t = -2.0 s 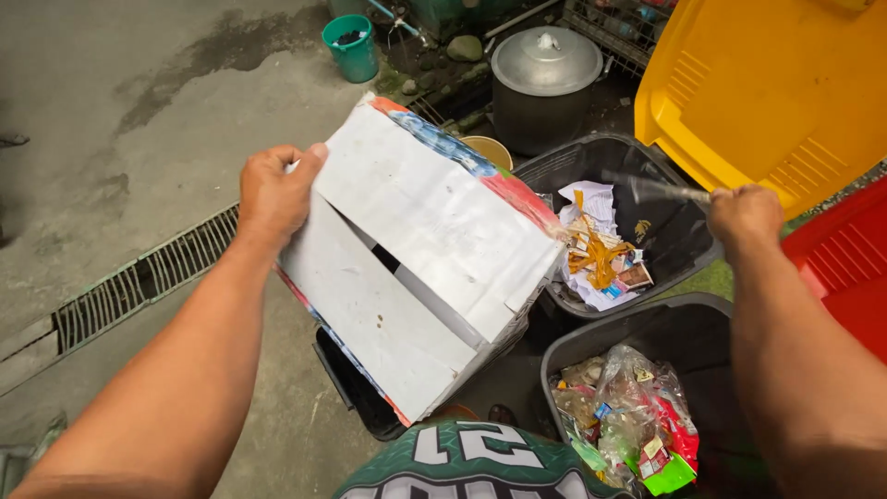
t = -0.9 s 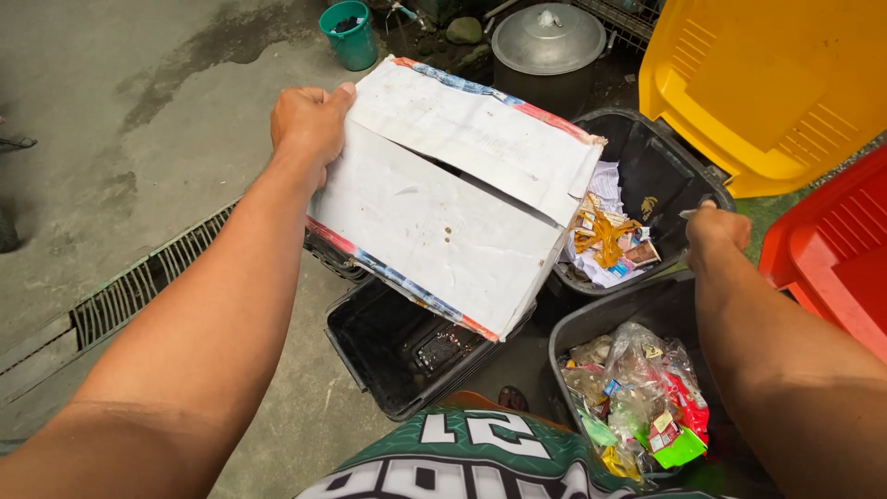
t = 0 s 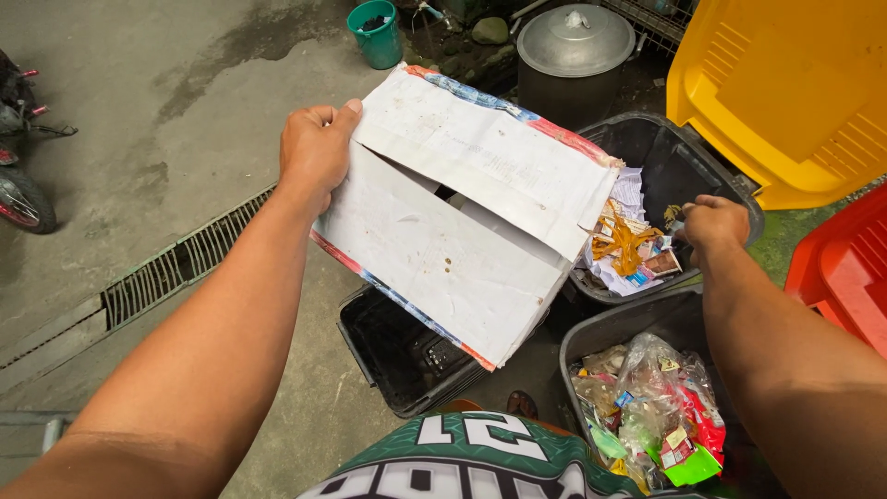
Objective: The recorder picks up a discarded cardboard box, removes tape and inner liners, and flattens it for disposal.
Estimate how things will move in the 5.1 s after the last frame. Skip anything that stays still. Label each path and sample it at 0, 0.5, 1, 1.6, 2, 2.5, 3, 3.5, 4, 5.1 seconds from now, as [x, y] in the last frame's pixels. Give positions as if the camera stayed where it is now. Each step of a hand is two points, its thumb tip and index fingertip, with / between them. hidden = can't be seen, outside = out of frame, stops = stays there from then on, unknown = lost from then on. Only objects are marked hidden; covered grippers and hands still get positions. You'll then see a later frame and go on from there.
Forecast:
white Fruity Chew cardboard box: [460, 212] [462, 214] [446, 216] [441, 195] [427, 220] [405, 242] [424, 255] [438, 291] [465, 296] [316, 229]
left hand: [356, 106]/[359, 137] [355, 104]/[358, 135] [353, 88]/[367, 89] [263, 192]/[272, 130] [299, 268]/[308, 186] [376, 282]/[319, 196] [298, 212]/[299, 171] [249, 210]/[259, 198] [330, 369]/[344, 323] [246, 294]/[262, 282]
right hand: [686, 207]/[691, 201] [677, 199]/[676, 206] [446, 217]/[459, 123] outside [504, 67]/[511, 60] [497, 102]/[506, 95] [636, 164]/[632, 201] [704, 195]/outside [494, 326]/[546, 333] [518, 397]/[454, 299]

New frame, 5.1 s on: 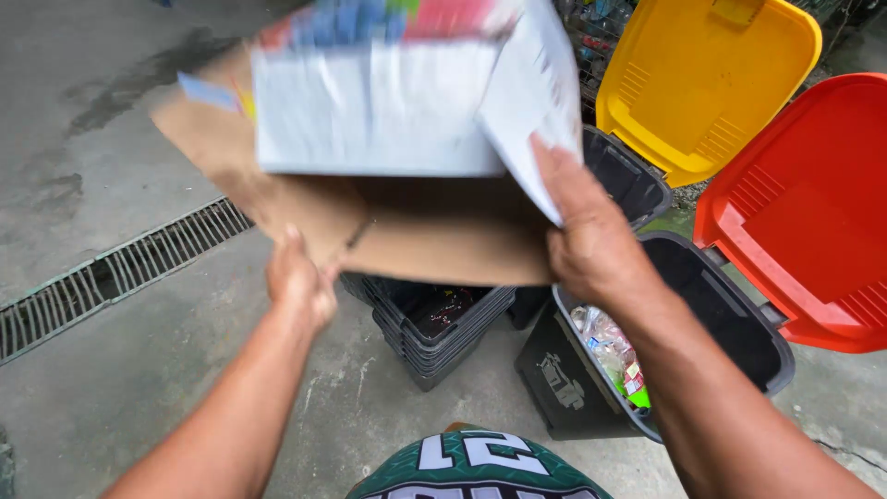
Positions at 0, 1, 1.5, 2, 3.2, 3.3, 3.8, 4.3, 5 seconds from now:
white Fruity Chew cardboard box: [388, 146] [391, 245] [398, 252] [413, 248] [408, 262] [410, 262] [424, 265] [431, 256] [437, 247]
strip of clear tape: hidden hidden hidden hidden [527, 166] [572, 181] [594, 189] [591, 199] [588, 180]
left hand: [289, 232]/[291, 232] [314, 278]/[324, 275] [301, 293]/[302, 302] [452, 202]/[430, 169] [469, 251]/[434, 228] [471, 252]/[435, 228] [478, 256]/[443, 236] [487, 268]/[453, 244] [496, 277]/[469, 251]
right hand: [568, 228]/[536, 142] [396, 369]/[386, 320] [466, 184]/[497, 156] [457, 217]/[498, 193] [543, 175]/[547, 176] [576, 171]/[583, 169] [590, 176]/[607, 179] [590, 191]/[607, 198] [598, 186]/[608, 183]

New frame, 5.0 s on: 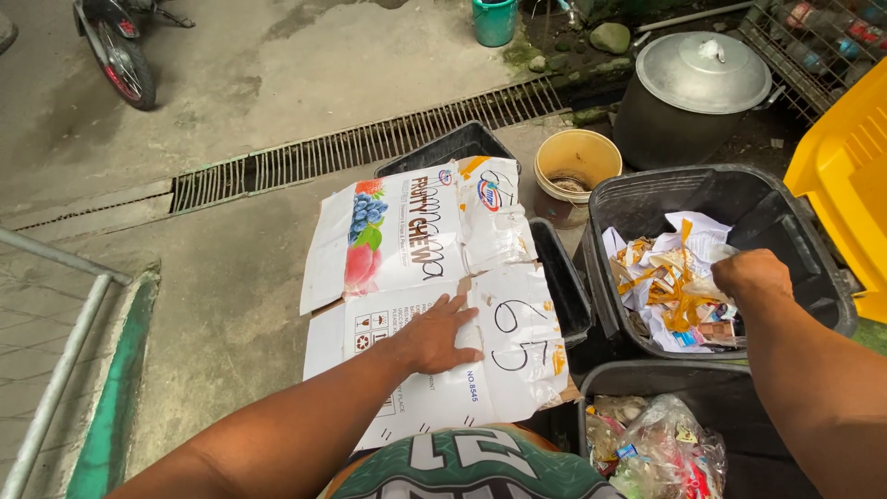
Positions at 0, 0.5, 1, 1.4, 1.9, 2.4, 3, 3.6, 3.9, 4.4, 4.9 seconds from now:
white Fruity Chew cardboard box: [432, 294] [430, 292] [404, 295] [332, 253] outside [345, 211] [395, 297] [377, 324] [252, 256] [393, 300] [417, 321]
left hand: [478, 360]/[473, 309] [436, 391]/[417, 316] [420, 429]/[420, 328] [276, 329]/[284, 277] outside [189, 215]/[231, 205] [316, 357]/[329, 366] [324, 371]/[335, 340] [61, 167]/[3, 133] [105, 138]/[190, 126] [245, 166]/[351, 171]
right hand: [721, 276]/[741, 278] [555, 304]/[574, 311] [482, 318]/[508, 313] [393, 231]/[395, 230] [340, 247]/[371, 247] [444, 298]/[409, 289] [472, 404]/[473, 393] [548, 379]/[520, 349] [640, 357]/[616, 311] [669, 299]/[627, 205] [601, 325]/[537, 213]

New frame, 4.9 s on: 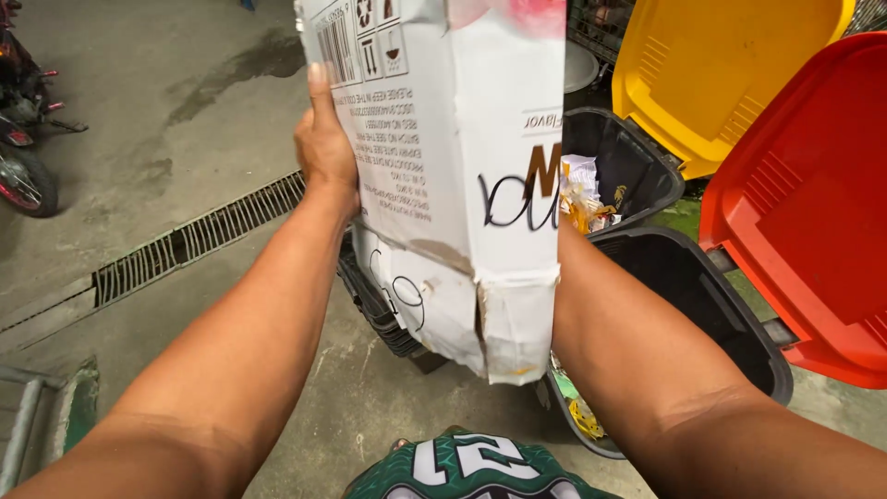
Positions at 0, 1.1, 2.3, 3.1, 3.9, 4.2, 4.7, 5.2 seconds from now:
white Fruity Chew cardboard box: [443, 180] [393, 137] [326, 63] [396, 236] [414, 206] [418, 202] [424, 199] [389, 180]
left hand: [311, 75]/[365, 98] [266, 53]/[325, 68] [260, 14]/outside [449, 236]/[438, 207] [381, 215]/[382, 215] [376, 242]/[391, 223] [403, 213]/[420, 159] [197, 53]/[185, 50]
right hand: [565, 85]/[502, 86] [452, 115]/[452, 104] [617, 13]/[569, 45] [508, 204]/[487, 208] [551, 254]/[559, 255] [464, 226]/[484, 142] [469, 163]/[459, 145] [540, 131]/[520, 105]

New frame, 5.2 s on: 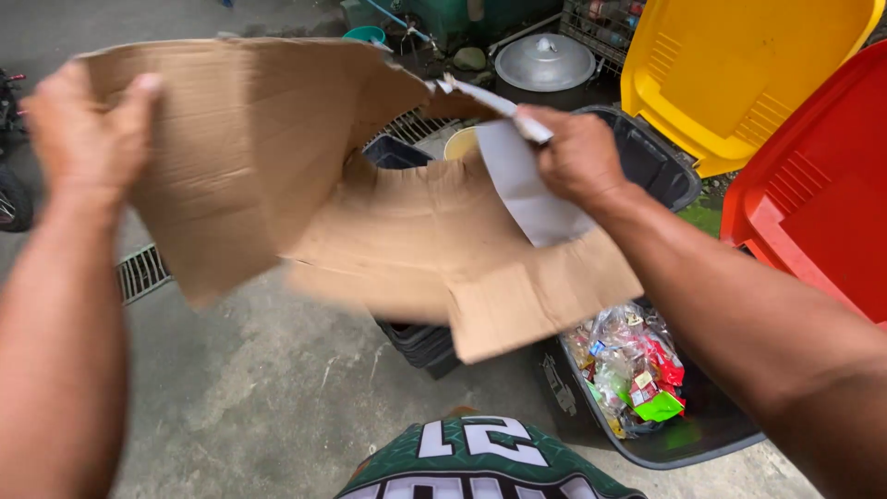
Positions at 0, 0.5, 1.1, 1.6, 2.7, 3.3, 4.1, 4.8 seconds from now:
white Fruity Chew cardboard box: [381, 201] [399, 207] [438, 215] [477, 243] [447, 216] [435, 252] [417, 246] [419, 264]
left hand: [154, 78]/[139, 75] [45, 156]/outside [240, 190]/[144, 171] [399, 53]/[399, 48] [394, 29]/[371, 66] [429, 128]/[452, 136] [475, 139]/[494, 140] [473, 151]/[485, 166]
right hand: [539, 137]/[516, 110] [725, 86]/[733, 81] [737, 89]/[734, 88] [697, 118]/[695, 127] [508, 288]/[488, 225] [478, 331]/[465, 273] [471, 126]/[491, 122] [507, 119]/[523, 121]

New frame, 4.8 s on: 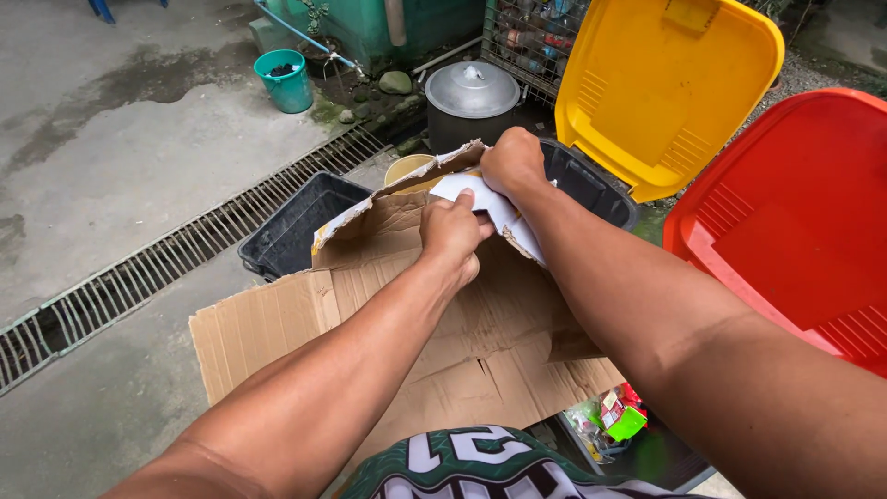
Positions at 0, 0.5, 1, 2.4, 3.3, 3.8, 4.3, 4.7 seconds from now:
white Fruity Chew cardboard box: [416, 305] [402, 303] [409, 304] [538, 267] [501, 272] [485, 250] [497, 262] [490, 264]
left hand: [467, 189]/[479, 203] [466, 201]/[478, 219] [455, 228]/[472, 232] [398, 386]/[425, 389] [501, 174]/[474, 144] [511, 152]/[510, 148] [491, 167]/[496, 179] [487, 166]/[492, 175]
right hand: [491, 153]/[505, 154] [491, 154]/[500, 149] [510, 131]/[521, 126] unknown

